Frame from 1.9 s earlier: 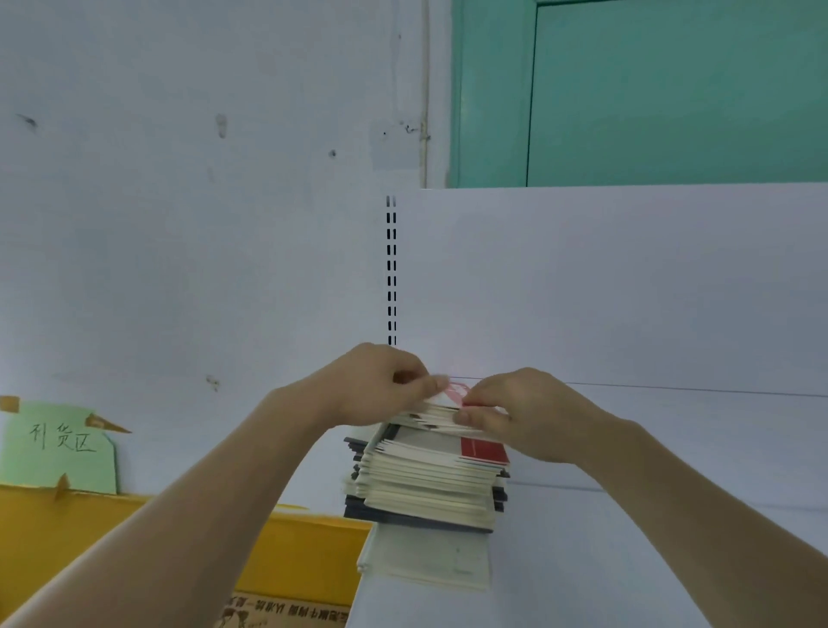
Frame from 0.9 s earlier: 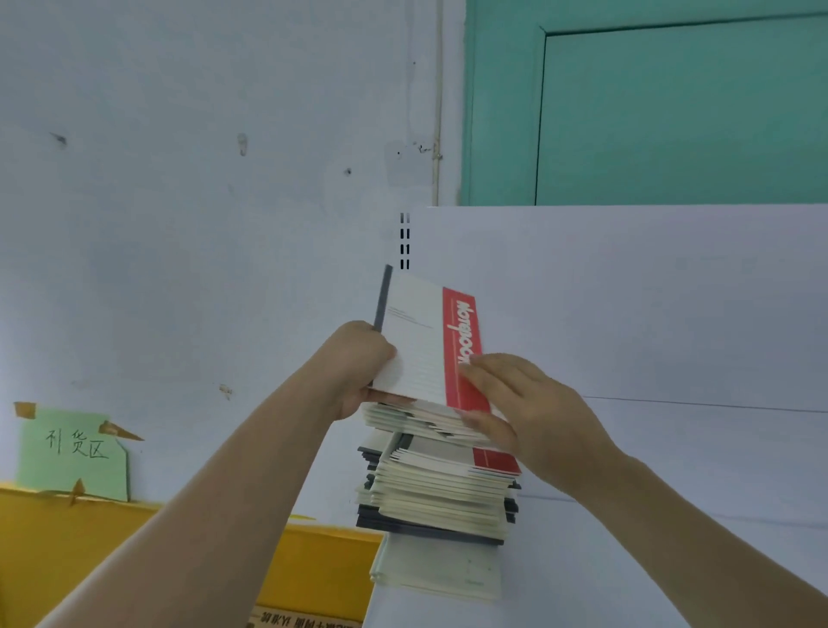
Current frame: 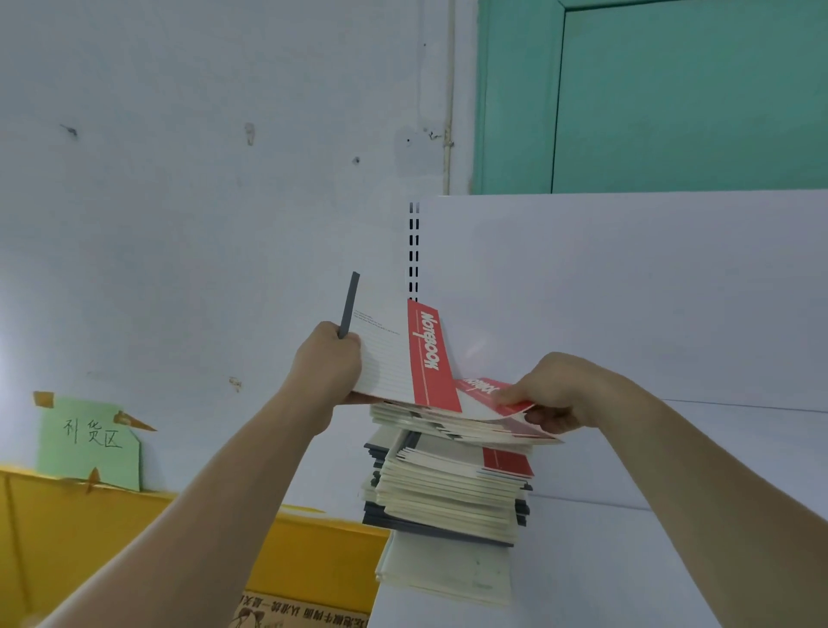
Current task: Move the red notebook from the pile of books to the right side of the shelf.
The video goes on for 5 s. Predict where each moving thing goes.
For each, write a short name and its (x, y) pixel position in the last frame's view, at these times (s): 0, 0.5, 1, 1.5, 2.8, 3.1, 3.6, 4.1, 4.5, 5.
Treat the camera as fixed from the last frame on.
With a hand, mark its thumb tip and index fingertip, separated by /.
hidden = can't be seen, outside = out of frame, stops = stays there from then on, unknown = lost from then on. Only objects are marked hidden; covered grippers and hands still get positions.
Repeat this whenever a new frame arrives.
red and white notebook: (399, 347) (415, 324) (467, 291) hidden hidden hidden hidden hidden hidden hidden
red and white notebook: (471, 395) (547, 299) (528, 314) outside outside outside outside outside outside outside
left hand: (349, 335)/(357, 336) (365, 308)/(376, 309) (485, 310)/(485, 299) (759, 398)/(756, 395) outside outside outside outside outside outside
right hand: (497, 406)/(515, 411) (595, 314)/(592, 313) (583, 341)/(573, 346) outside outside outside outside outside outside outside

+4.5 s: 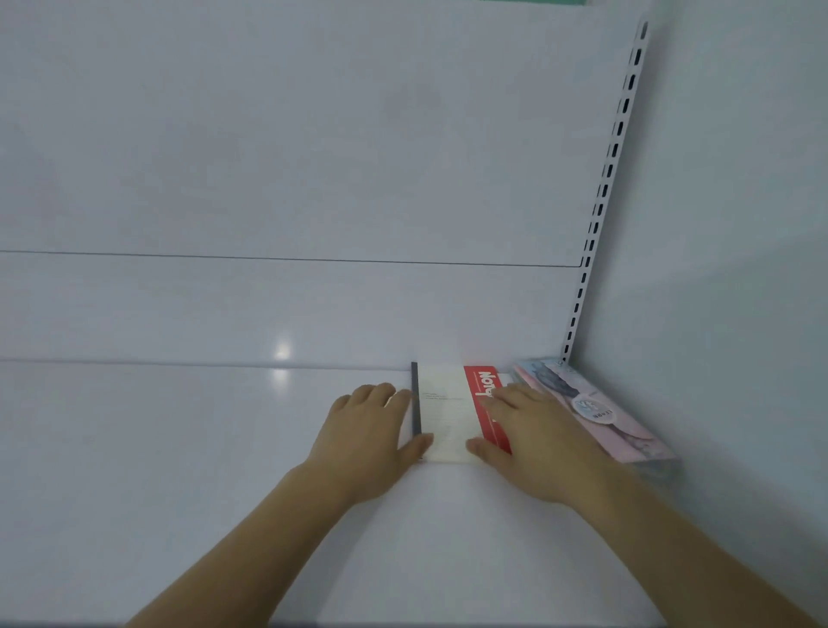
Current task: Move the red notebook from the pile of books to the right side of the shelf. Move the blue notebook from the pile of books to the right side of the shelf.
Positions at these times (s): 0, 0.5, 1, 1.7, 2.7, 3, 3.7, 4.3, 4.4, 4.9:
left hand: (430, 429)/(410, 384) (203, 433)/(187, 377) outside outside outside outside outside outside outside outside
right hand: (468, 436)/(478, 395) (239, 445)/(281, 376) outside outside outside outside outside outside outside outside

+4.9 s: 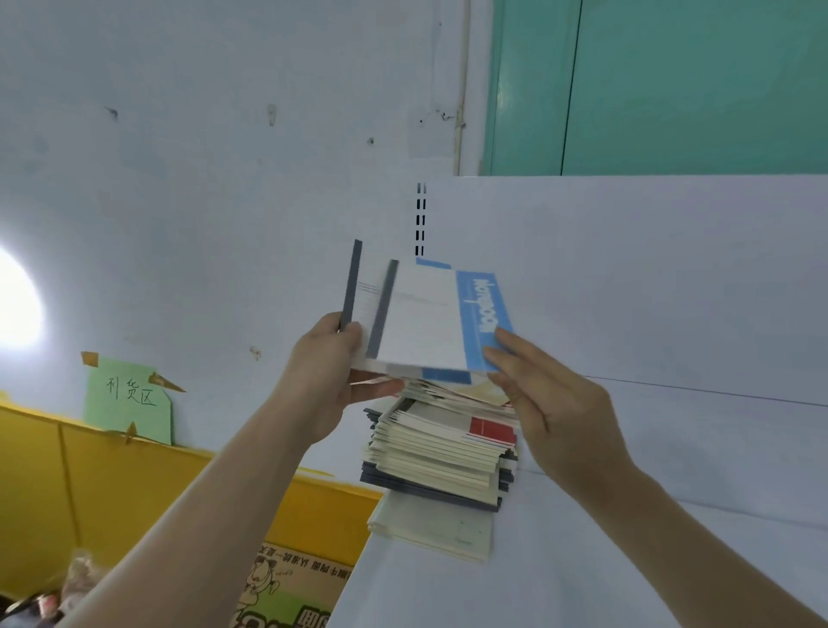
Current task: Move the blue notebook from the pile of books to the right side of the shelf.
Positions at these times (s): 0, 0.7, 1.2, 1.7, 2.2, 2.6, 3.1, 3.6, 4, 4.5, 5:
blue and white notebook: (371, 300) (471, 209) hidden hidden hidden hidden hidden hidden hidden hidden hidden
blue and white notebook: (440, 319) (501, 308) outside outside outside outside outside outside outside outside hidden
left hand: (358, 326)/(373, 317) (454, 321)/(463, 324) (771, 427)/(742, 465) outside outside outside outside outside outside outside outside/(706, 587)
right hand: (503, 373)/(492, 350) (540, 406)/(564, 348) outside outside outside outside outside outside outside outside outside/(818, 591)

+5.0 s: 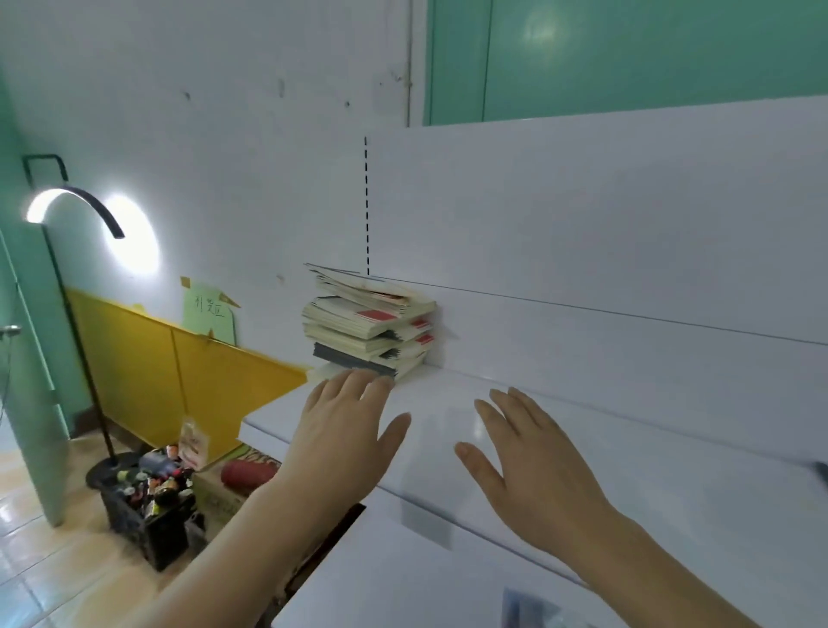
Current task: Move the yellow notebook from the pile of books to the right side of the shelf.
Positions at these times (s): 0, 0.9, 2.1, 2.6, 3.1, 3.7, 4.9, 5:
yellow and white notebook: (366, 281) (364, 288) (337, 239) (310, 246) (308, 252) (298, 226) hidden hidden
yellow and white notebook: hidden hidden (347, 282) (339, 277) (380, 272) (318, 252) (558, 325) (612, 340)
left hand: (409, 408)/(397, 370) (337, 290)/(345, 284) (279, 245)/(286, 221) (259, 254)/(263, 236) (255, 252)/(261, 235) (267, 236)/(275, 228) (454, 308)/(460, 267) (498, 325)/(507, 277)
right hand: (470, 440)/(476, 387) (340, 293)/(362, 289) (350, 277)/(374, 246) (339, 283)/(347, 284) (387, 264)/(396, 276) (338, 300)/(317, 270) (470, 380)/(559, 343) (517, 403)/(624, 372)

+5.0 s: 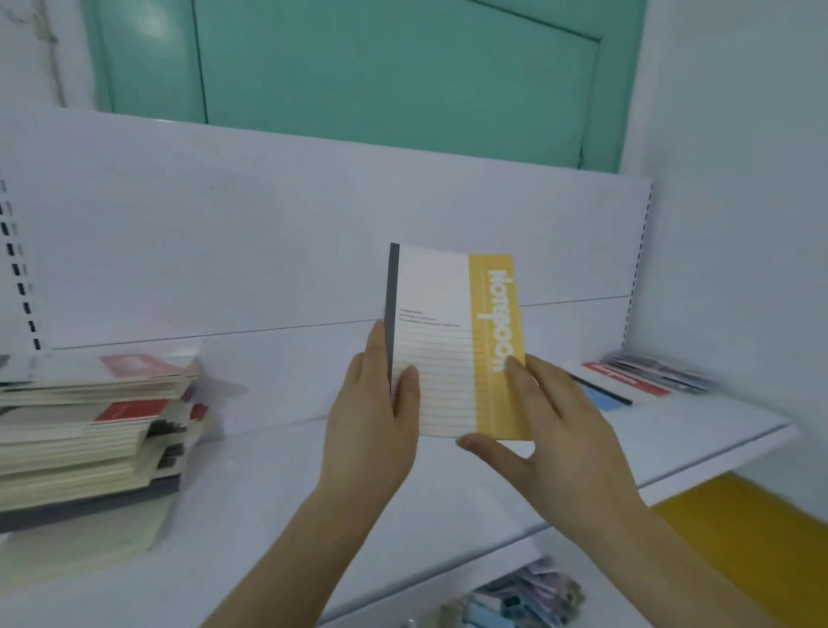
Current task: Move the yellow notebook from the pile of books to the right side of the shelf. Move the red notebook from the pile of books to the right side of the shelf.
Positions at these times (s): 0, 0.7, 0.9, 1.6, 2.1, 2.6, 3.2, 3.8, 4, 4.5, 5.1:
yellow and white notebook: (455, 343) (518, 395) (504, 405) (491, 419) (490, 420) (489, 419) (479, 400) stops
red and white notebook: (97, 368) (97, 368) (97, 368) (97, 368) (97, 368) (97, 368) (97, 368) (97, 368) (97, 368) (108, 375) (120, 349)
left hand: (408, 363)/(392, 312) (542, 441)/(511, 380) (524, 434)/(487, 391) (516, 437)/(483, 429) (516, 434)/(488, 420) (523, 430)/(487, 402) (464, 426)/(418, 393) (146, 474)/(101, 444) (92, 426)/(51, 391) (54, 375)/(31, 365) outside
right hand: (464, 430)/(512, 367) (557, 434)/(564, 403) (542, 429)/(547, 405) (544, 424)/(540, 423) (546, 423)/(540, 420) (551, 414)/(530, 400) (507, 429)/(477, 385) (248, 458)/(247, 394) (188, 393)/(193, 343) (132, 378)/(158, 388) (160, 378)/(125, 348)

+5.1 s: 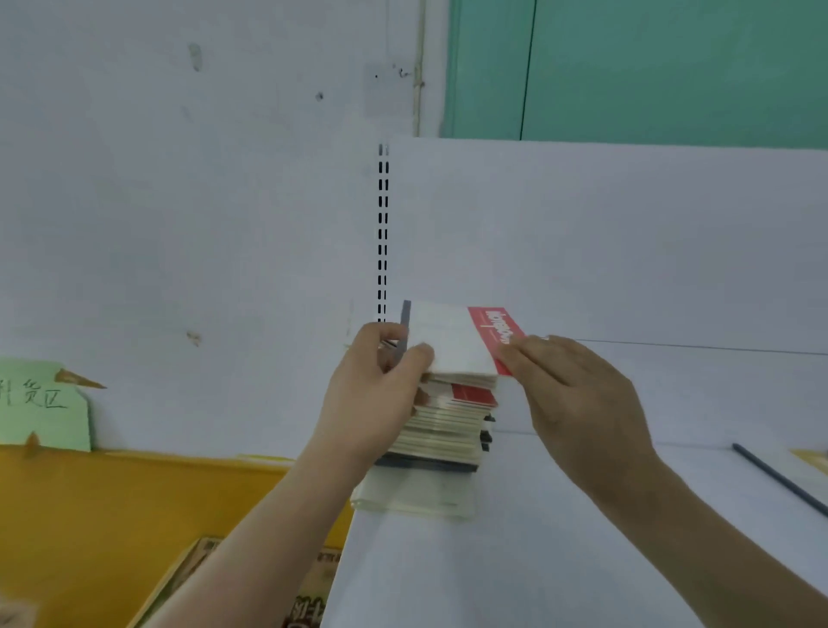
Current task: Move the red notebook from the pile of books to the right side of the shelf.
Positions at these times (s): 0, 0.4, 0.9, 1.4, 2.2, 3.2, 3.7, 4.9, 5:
red and white notebook: (455, 339) (399, 311) (373, 339) (372, 331) (452, 292) hidden hidden hidden hidden
red and white notebook: hidden (487, 363) (468, 362) (478, 286) (538, 334) outside outside outside outside
left hand: (421, 342)/(412, 329) (375, 340)/(356, 288) (335, 341)/(323, 305) (342, 334)/(309, 292) (477, 361)/(463, 293) outside outside outside outside
right hand: (529, 376)/(513, 345) (516, 370)/(532, 318) (487, 373)/(475, 367) (534, 322)/(527, 298) (573, 389)/(590, 338) outside outside outside outside

